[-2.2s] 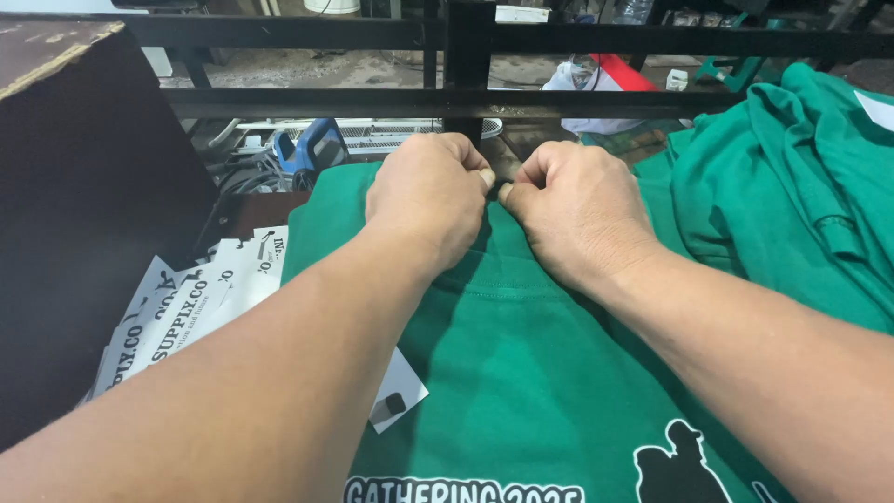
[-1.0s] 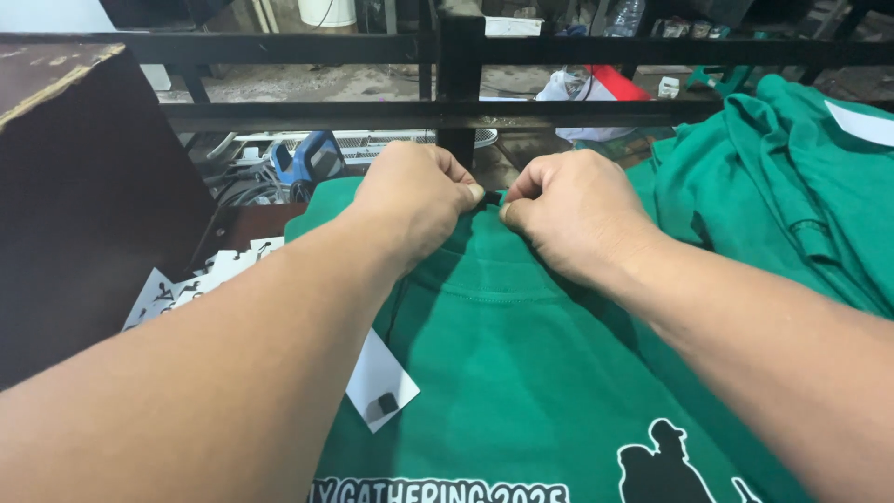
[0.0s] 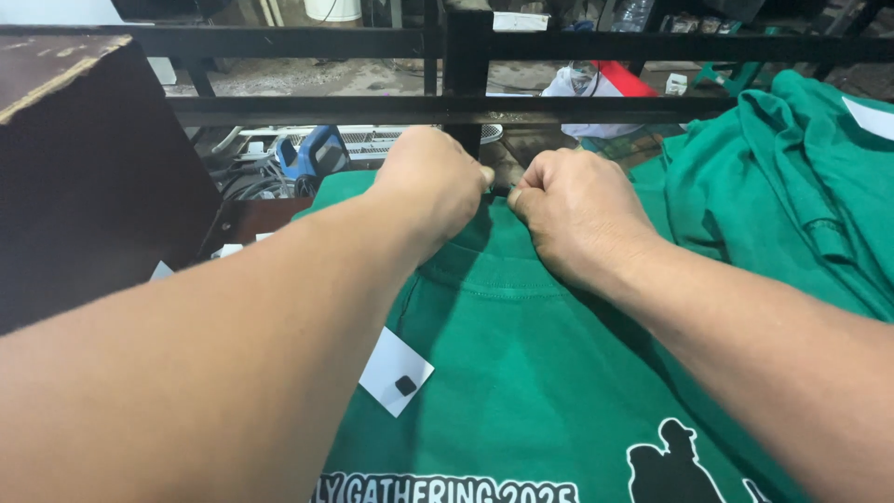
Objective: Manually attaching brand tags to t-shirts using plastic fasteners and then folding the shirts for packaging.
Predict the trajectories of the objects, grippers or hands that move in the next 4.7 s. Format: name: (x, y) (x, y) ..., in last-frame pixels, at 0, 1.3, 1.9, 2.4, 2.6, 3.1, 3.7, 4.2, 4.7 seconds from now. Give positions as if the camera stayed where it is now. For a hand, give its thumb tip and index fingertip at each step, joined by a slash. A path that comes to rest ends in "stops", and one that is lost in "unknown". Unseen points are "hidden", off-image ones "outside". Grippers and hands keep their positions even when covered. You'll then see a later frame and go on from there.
green printed t-shirt: (503, 400) (502, 397) (506, 385) (506, 385) (506, 385) (506, 385) (496, 400) (533, 425) (515, 416)
white hang tag with black cord: (393, 369) (405, 378) (439, 288) (475, 197) (467, 197) (444, 220) stops
left hand: (457, 192)/(453, 201) (474, 183)/(472, 196) (489, 204)/(477, 153) (404, 231)/(422, 237) (474, 225)/(444, 183) outside/(686, 352) outside/(682, 445) (733, 495)/outside (659, 472)/outside
right hand: (529, 192)/(523, 217) (505, 194)/(499, 201) (643, 103)/(634, 105) (811, 112)/(788, 107) (828, 127)/(809, 134) (714, 360)/(715, 393) (690, 403)/(692, 376) (776, 372)/(773, 379) (753, 245)/(697, 289)

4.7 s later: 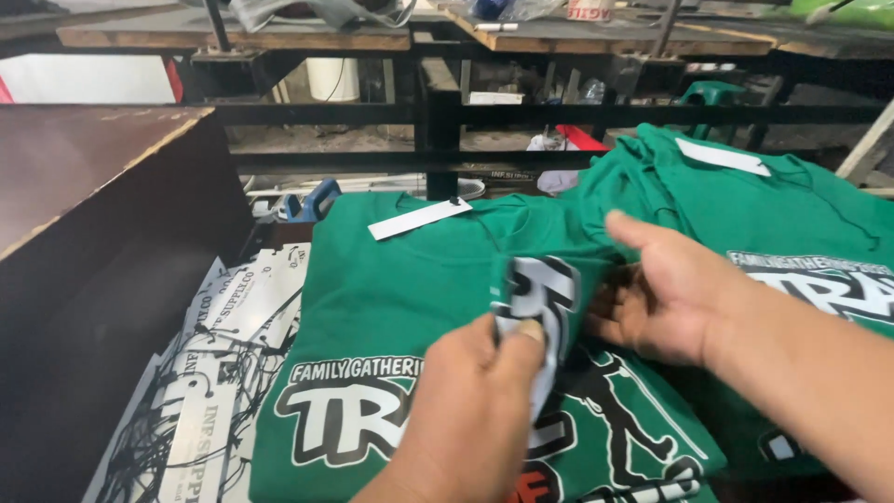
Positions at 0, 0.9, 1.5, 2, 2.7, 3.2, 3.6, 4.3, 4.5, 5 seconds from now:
green printed t-shirt: (468, 349) (464, 349) (477, 350) (581, 267) (766, 277) (772, 279) (757, 282) (741, 268) (721, 266) (741, 268)
white hang tag with black cord: (419, 218) (419, 218) (419, 218) (500, 169) (716, 146) (727, 146) (713, 146) stops
stack of green tagged t-shirts: (782, 265) (782, 265) (782, 265) (782, 265) (782, 265) (782, 265) (782, 265) (782, 265) (782, 265) (562, 229)
left hand: (531, 325)/(533, 375) (521, 302)/(505, 349) (551, 344)/(530, 381) (707, 205)/(692, 250) outside outside outside/(882, 258) outside outside outside
right hand: (603, 218)/(578, 250) (579, 158)/(544, 174) (537, 204)/(542, 119) (688, 97)/(651, 84) (840, 162)/(837, 125) (844, 185)/(885, 131) (879, 221)/(884, 191) outside outside outside

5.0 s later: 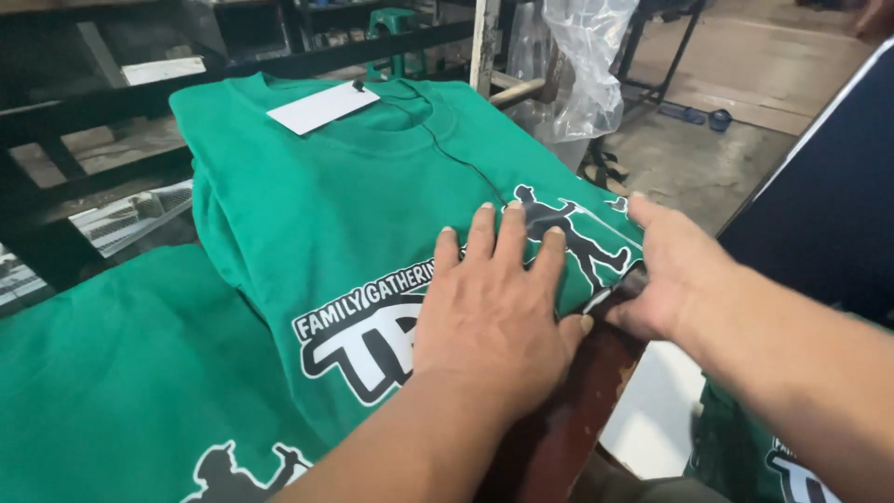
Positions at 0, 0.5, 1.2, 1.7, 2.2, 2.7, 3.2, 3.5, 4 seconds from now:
green printed t-shirt: (405, 238) (435, 226) (398, 229) (416, 233) (418, 226) (395, 218) (425, 229) (435, 231) (455, 263)
white hang tag with black cord: (323, 108) (306, 106) (292, 110) (300, 114) (287, 115) (272, 112) (300, 120) (302, 121) (334, 127)
stack of green tagged t-shirts: (230, 251) (419, 414) (595, 235) (394, 433) (393, 418) (333, 418) (357, 462) (352, 461) (390, 467)
left hand: (590, 317)/(555, 227) (570, 328)/(578, 229) (501, 287)/(521, 151) (534, 306)/(542, 242) (529, 293)/(554, 169) (508, 260)/(507, 134) (534, 233)/(517, 182) (535, 250)/(532, 210) (588, 287)/(584, 259)
right hand: (626, 200)/(603, 223) (664, 156)/(602, 179) (625, 205)/(537, 205) (582, 160)/(556, 196) (570, 176)/(562, 186) (526, 207)/(506, 205) (457, 220)/(446, 231) (453, 199)/(450, 212) (476, 181)/(483, 179)

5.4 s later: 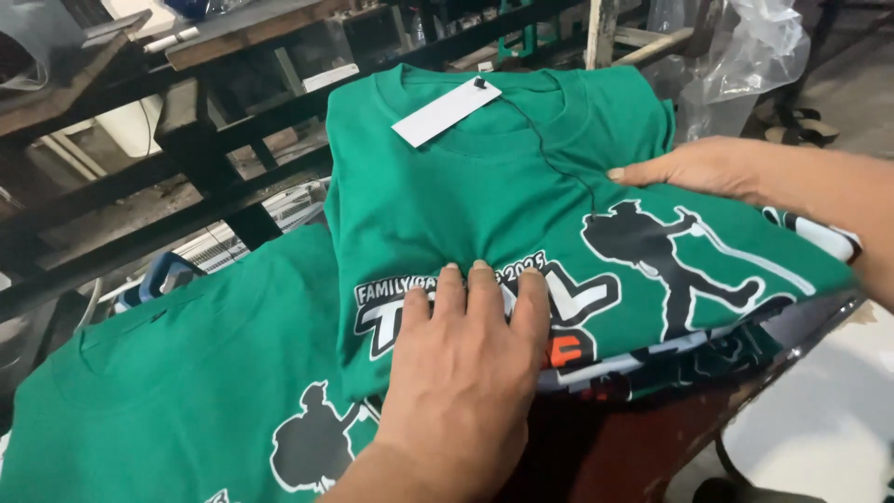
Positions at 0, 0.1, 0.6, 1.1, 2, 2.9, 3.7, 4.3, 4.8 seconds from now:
green printed t-shirt: (531, 231) (604, 220) outside outside outside outside outside hidden hidden
white hang tag with black cord: (446, 112) (525, 88) outside outside outside outside outside hidden hidden
stack of green tagged t-shirts: (643, 372) (728, 383) outside outside outside outside outside hidden hidden
left hand: (510, 362)/(530, 273) (560, 354)/(604, 281) outside outside outside outside (858, 409)/(845, 316) (315, 343)/(254, 272) outside
right hand: (612, 169)/(630, 204) (706, 167)/(715, 205) outside outside outside outside outside (402, 281)/(377, 237) outside/(49, 452)

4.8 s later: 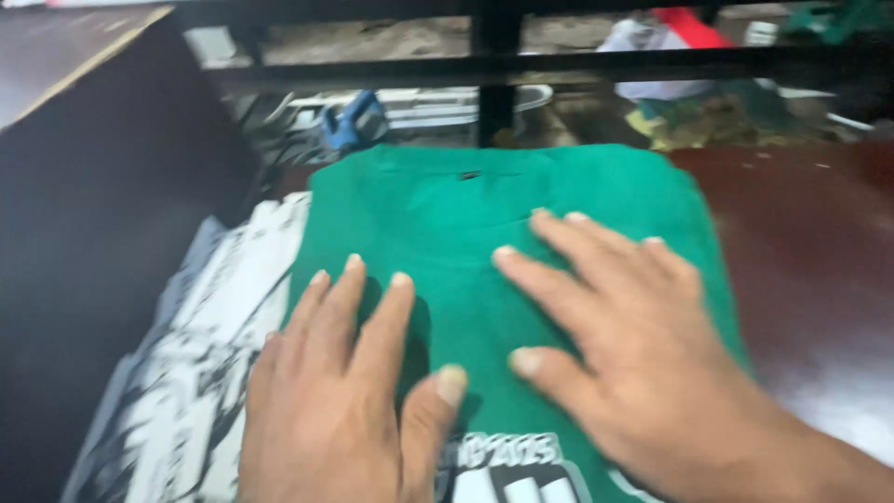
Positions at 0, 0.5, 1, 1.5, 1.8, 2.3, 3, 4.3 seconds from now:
green printed t-shirt: (503, 363) (486, 392) (556, 376) (541, 367) (549, 372) stops
white hang tag with black cord: hidden hidden hidden hidden hidden (284, 220) (82, 270) (170, 255)
left hand: (458, 381)/(397, 287) (390, 347)/(334, 289) (499, 354)/(447, 289) (277, 288)/(228, 282) (259, 311)/(267, 301) (232, 246)/(222, 265) (188, 294)/(194, 270) (262, 330)/(223, 314)
right hand: (523, 358)/(504, 261) (538, 329)/(558, 230) (626, 322)/(692, 224) (634, 323)/(682, 225) (607, 318)/(543, 246) (420, 307)/(407, 237) (276, 289)/(308, 241) (289, 293)/(302, 258)

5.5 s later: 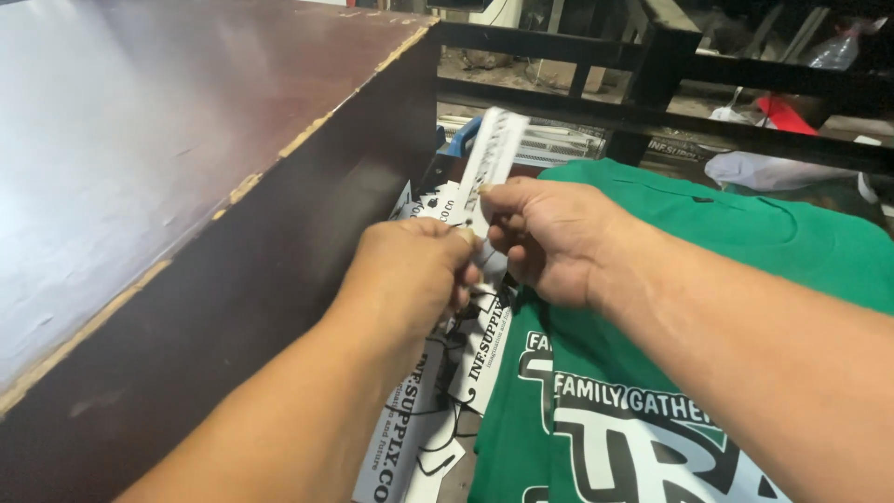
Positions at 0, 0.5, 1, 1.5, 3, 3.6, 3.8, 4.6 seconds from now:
white hang tag with black cord: (489, 165) (485, 268) (500, 230) (515, 192) hidden hidden hidden hidden
left hand: (467, 242)/(483, 252) (423, 146)/(455, 138) (494, 149)/(511, 132) (495, 195)/(499, 198) (704, 192)/(700, 203) (715, 205)/(711, 209) (696, 183)/(698, 194) (674, 189)/(676, 199)
right hand: (468, 204)/(498, 206) (479, 211)/(486, 223) (550, 280)/(541, 233) (696, 257)/(681, 261) (715, 200)/(712, 202) (719, 194)/(729, 216) (747, 181)/(750, 178) (712, 198)/(703, 209)

